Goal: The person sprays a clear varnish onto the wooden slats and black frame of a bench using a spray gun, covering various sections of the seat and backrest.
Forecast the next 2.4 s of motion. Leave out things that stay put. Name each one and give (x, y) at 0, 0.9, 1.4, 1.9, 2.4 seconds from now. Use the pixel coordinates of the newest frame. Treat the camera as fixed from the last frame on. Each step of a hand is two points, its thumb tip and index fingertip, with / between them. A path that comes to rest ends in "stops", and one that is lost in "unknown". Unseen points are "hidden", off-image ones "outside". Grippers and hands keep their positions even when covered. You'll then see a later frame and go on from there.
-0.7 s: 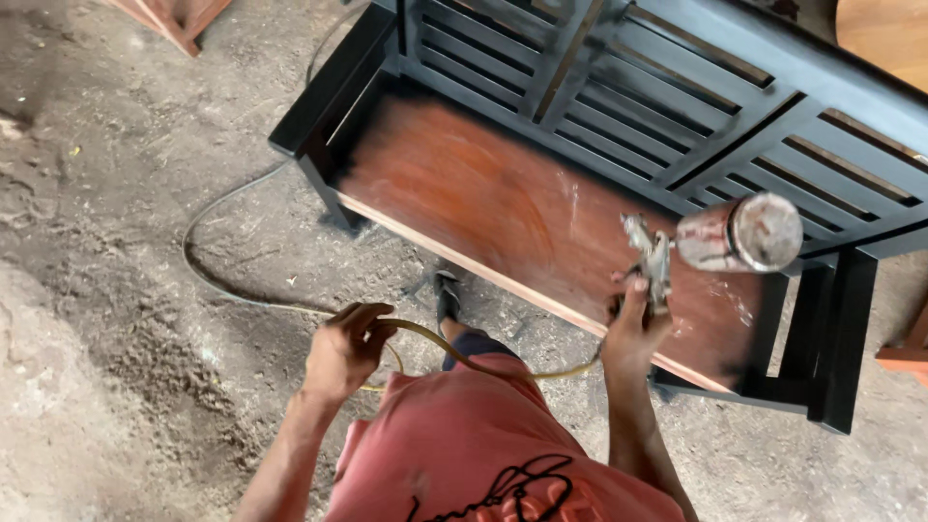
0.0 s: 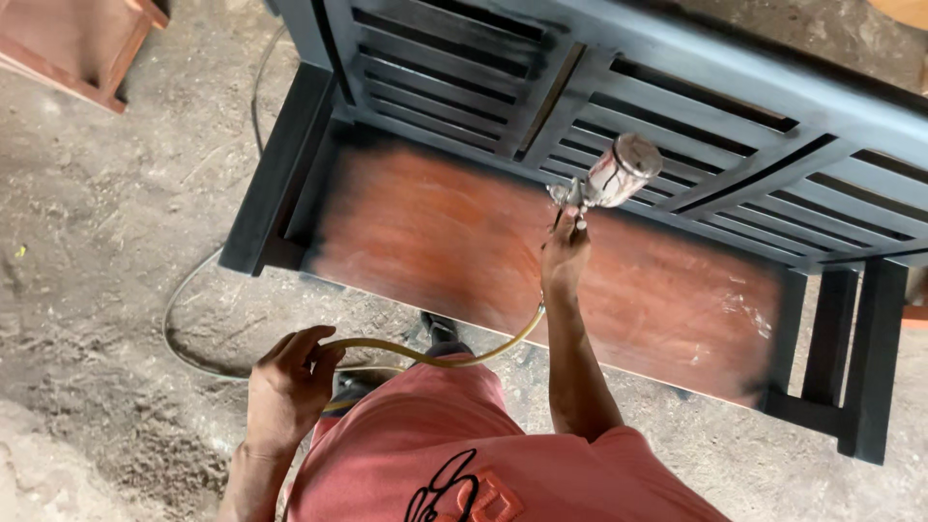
metal spray gun with paint cup: (602, 183) (703, 193) (640, 177) (719, 177) (750, 142)
yellow air hose: (413, 354) (458, 340) (468, 340) (489, 321) (486, 312)
left hand: (337, 348)/(331, 329) (380, 331)/(375, 312) (405, 328)/(404, 309) (414, 309)/(411, 292) (406, 315)/(401, 299)
right hand: (574, 209)/(556, 219) (656, 224)/(630, 231) (607, 224)/(596, 229) (666, 217)/(656, 215) (679, 180)/(670, 183)

